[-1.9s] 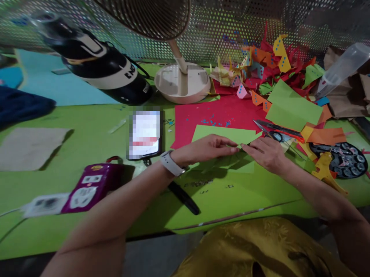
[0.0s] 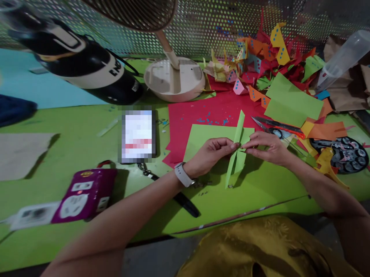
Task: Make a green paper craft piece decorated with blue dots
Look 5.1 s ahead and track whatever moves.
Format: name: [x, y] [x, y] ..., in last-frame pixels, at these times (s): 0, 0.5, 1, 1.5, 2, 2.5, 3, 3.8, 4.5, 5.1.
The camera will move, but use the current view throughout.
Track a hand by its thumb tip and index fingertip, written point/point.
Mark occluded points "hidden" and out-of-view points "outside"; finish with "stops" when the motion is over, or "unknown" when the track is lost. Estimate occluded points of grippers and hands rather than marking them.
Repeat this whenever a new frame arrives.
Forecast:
folded green paper piece: [239, 149] [239, 152] [240, 153] [241, 150] [243, 151] [243, 156] [243, 158] [237, 171] [239, 164] [238, 149]
left hand: [241, 146]/[234, 154] [243, 150]/[233, 157] [243, 150]/[231, 160] [244, 152]/[236, 157] [245, 155]/[237, 160] [246, 158]/[234, 164] [247, 161]/[243, 162] [244, 169]/[235, 170] [244, 162]/[230, 165] [241, 150]/[232, 158]
right hand: [246, 152]/[241, 150] [243, 152]/[241, 151] [243, 149]/[243, 149] [245, 145]/[244, 146] [244, 146]/[246, 140] [243, 148]/[245, 141] [244, 144]/[248, 145] [247, 164]/[249, 168] [238, 159]/[250, 160] [241, 150]/[245, 149]

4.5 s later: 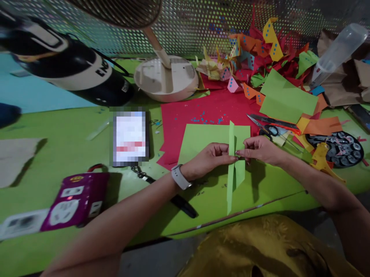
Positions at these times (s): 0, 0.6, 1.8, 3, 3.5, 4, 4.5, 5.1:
folded green paper piece: [235, 162] [234, 147] [232, 145] [232, 146] [234, 147] [233, 147] [233, 145] [232, 148]
left hand: [240, 160]/[226, 163] [236, 148]/[228, 156] [236, 146]/[227, 156] [237, 147]/[225, 157] [239, 150]/[228, 161] [239, 150]/[227, 159] [238, 148]/[228, 156] [237, 152]/[226, 158]
right hand: [233, 157]/[246, 157] [236, 147]/[241, 146] [243, 150]/[235, 149] [242, 157]/[238, 155] [238, 152]/[245, 158] [240, 152]/[242, 156] [240, 150]/[242, 154] [236, 149]/[241, 147]

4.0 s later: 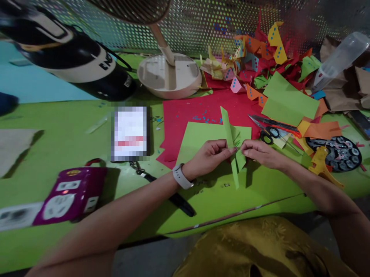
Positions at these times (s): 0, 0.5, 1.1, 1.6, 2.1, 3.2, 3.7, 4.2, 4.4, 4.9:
folded green paper piece: [235, 147] [234, 145] [234, 149] [238, 157] [242, 140] [233, 144] [231, 136] [234, 139] [232, 139] [226, 133]
left hand: [240, 151]/[228, 159] [239, 149]/[229, 156] [239, 153]/[227, 158] [243, 163]/[227, 163] [237, 150]/[236, 141] [215, 128]/[210, 128] [233, 137]/[229, 139] [237, 144]/[234, 145] [235, 143]/[232, 145] [234, 145]/[233, 144]
right hand: [241, 153]/[243, 157] [241, 151]/[243, 154] [238, 150]/[242, 148] [237, 150]/[247, 154] [243, 143]/[249, 147] [242, 152]/[248, 150] [233, 147]/[236, 140] [242, 156]/[231, 154] [239, 156]/[229, 154] [239, 151]/[232, 148]

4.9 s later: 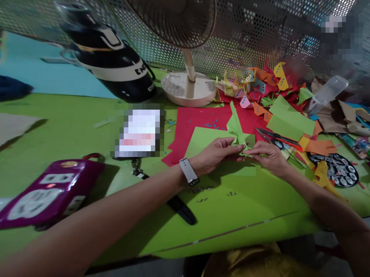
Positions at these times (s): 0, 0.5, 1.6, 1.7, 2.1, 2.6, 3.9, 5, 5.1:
left hand: [247, 148]/[243, 150] [248, 152]/[240, 154] [251, 159]/[244, 159] [251, 157]/[242, 160] [250, 154]/[239, 161] [250, 154]/[242, 162] [247, 150]/[239, 159] [247, 152]/[241, 162] [247, 152]/[241, 163]
right hand: [249, 156]/[242, 154] [248, 155]/[249, 157] [245, 155]/[252, 156] [245, 156]/[252, 157] [245, 155]/[252, 157] [244, 156]/[251, 158] [246, 155]/[245, 164] stops

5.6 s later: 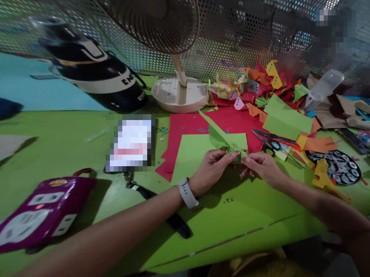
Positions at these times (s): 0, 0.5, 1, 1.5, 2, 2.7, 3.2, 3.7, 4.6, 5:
folded green paper piece: [226, 141] [227, 142] [237, 148] [246, 162] [228, 138] [235, 143] [240, 147] [239, 144] stops
left hand: [241, 154]/[233, 166] [242, 156]/[236, 168] [244, 165]/[237, 174] [244, 179]/[240, 186] [221, 131]/[215, 141] [243, 152]/[235, 158] [244, 157]/[237, 163] [244, 154]/[236, 160] [242, 156]/[240, 159] [245, 159]/[242, 162]
right hand: [241, 158]/[241, 171] [242, 159]/[242, 172] [250, 152]/[249, 162] [256, 140]/[258, 148] [248, 152]/[249, 153] [247, 161]/[240, 153] [244, 166]/[237, 166] [243, 167]/[238, 165] [245, 160]/[249, 164] [244, 159]/[248, 164]

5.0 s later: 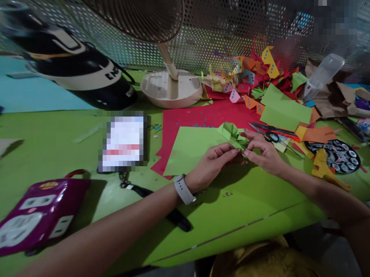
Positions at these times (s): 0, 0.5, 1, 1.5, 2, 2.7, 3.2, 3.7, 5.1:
folded green paper piece: [235, 137] [235, 137] [234, 137] [232, 136] [232, 134] [230, 134] [231, 135] [232, 135] [227, 139]
left hand: [242, 152]/[240, 155] [243, 152]/[242, 154] [241, 149]/[239, 152] [239, 145]/[240, 150] [239, 146]/[239, 147] [237, 144]/[235, 147] [240, 147]/[237, 152] [246, 149]/[233, 164] [242, 155]/[234, 169]
right hand: [242, 153]/[246, 157] [242, 154]/[247, 159] [241, 153]/[244, 156] [241, 152]/[244, 149] [239, 151]/[242, 153] [240, 148]/[246, 154] [241, 149]/[248, 155] [241, 147]/[249, 154] [240, 149]/[247, 159]

